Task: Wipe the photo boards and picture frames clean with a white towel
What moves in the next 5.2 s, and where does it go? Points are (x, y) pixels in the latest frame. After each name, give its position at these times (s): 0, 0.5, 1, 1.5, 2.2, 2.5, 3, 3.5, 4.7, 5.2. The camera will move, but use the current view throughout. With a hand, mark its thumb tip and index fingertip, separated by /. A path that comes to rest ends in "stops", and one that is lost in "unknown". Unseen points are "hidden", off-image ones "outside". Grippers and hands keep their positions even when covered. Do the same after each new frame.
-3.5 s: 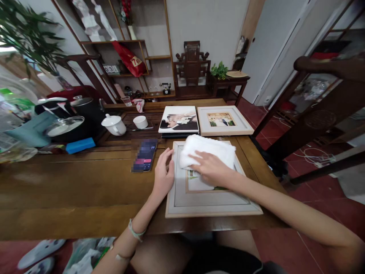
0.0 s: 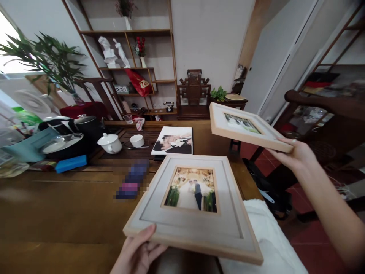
white towel: (265, 240) (265, 240) (265, 240) (265, 240) (265, 240) (254, 244) (255, 246) (266, 243) (264, 232) (261, 221)
wooden frame with green garden photo: hidden (223, 137) (217, 142) stops
wooden frame with golden wedding photo: (193, 190) (189, 194) (186, 198) (183, 202) (185, 203) (186, 203) (185, 204) (187, 202) (185, 211) (185, 211)

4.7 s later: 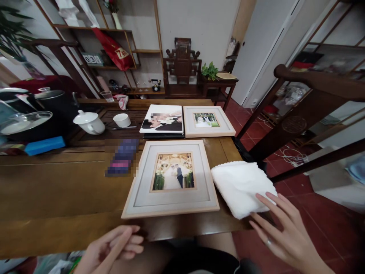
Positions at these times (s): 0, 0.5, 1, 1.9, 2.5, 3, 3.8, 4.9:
white towel: (242, 186) (240, 180) (226, 159) (207, 161) (213, 164) (217, 153) (207, 141) (206, 157)
left hand: (133, 230)/(138, 227) (154, 193)/(143, 172) (150, 182)/(151, 167) (156, 174)/(160, 159) (158, 172)/(162, 161) (161, 174)/(163, 159) stops
right hand: (258, 215)/(255, 215) (237, 198)/(240, 204) (230, 176)/(229, 159) (216, 176)/(212, 183) (223, 180)/(212, 181) (225, 168)/(222, 173) (212, 155)/(204, 155) (206, 175)/(196, 171)

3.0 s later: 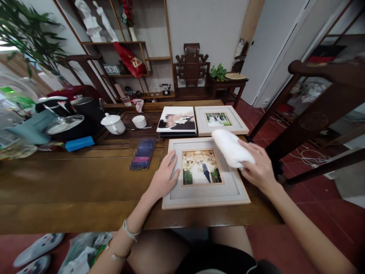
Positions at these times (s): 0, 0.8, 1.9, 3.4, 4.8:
white towel: (233, 148) (222, 138) (221, 153) (220, 154) (212, 176)
right hand: (242, 162)/(239, 168) (227, 151)/(219, 151) (221, 170)/(211, 167) (220, 170)/(207, 167) (203, 194)/(195, 189)

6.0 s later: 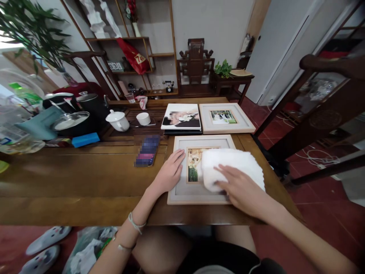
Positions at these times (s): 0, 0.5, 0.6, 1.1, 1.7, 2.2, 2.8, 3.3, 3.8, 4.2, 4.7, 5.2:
white towel: (231, 170) (234, 150) (231, 144) (224, 174) (223, 160) (198, 134) (235, 142) (196, 140) (234, 140) (210, 163) (221, 152) (217, 185)
right hand: (232, 189)/(215, 184) (239, 167)/(226, 165) (236, 160)/(224, 156) (233, 191)/(218, 194) (228, 171)/(209, 170) (201, 144)/(188, 143) (237, 152)/(224, 153) (188, 149)/(183, 147) (234, 153)/(221, 150) (208, 182)/(197, 179) (215, 167)/(204, 162) (216, 205)/(204, 202)

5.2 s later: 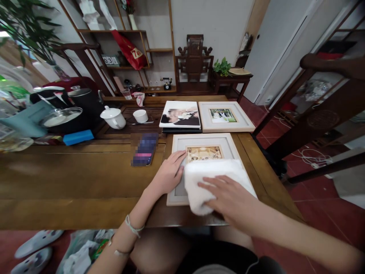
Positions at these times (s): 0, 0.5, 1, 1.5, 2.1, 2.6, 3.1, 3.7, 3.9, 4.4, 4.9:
white towel: (218, 185) (209, 172) (235, 153) (231, 188) (233, 141) (241, 185) (226, 142) (231, 156) (226, 138) (223, 194) (214, 141)
right hand: (217, 205)/(204, 202) (204, 195)/(192, 190) (236, 169)/(220, 166) (243, 203)/(220, 205) (240, 153)/(223, 150) (238, 210)/(217, 200) (223, 157)/(207, 150) (224, 174)/(208, 166) (219, 153)/(207, 144) (229, 220)/(201, 214) (213, 159)/(197, 154)

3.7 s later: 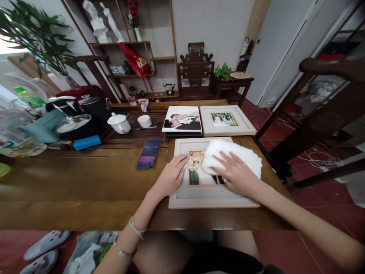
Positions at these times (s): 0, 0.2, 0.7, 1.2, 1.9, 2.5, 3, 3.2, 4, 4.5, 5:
white towel: (232, 160) (227, 142) (224, 198) (215, 145) (206, 196) (248, 174) (215, 191) (214, 171) (217, 142) (203, 146) (219, 146)
right hand: (225, 178)/(209, 169) (220, 157)/(208, 148) (230, 224)/(202, 218) (214, 162)/(198, 157) (183, 215)/(181, 206) (242, 191)/(224, 183) (206, 220)/(198, 212) (207, 193)/(196, 187) (212, 153)/(203, 152) (201, 156)/(186, 152) (219, 156)/(205, 153)

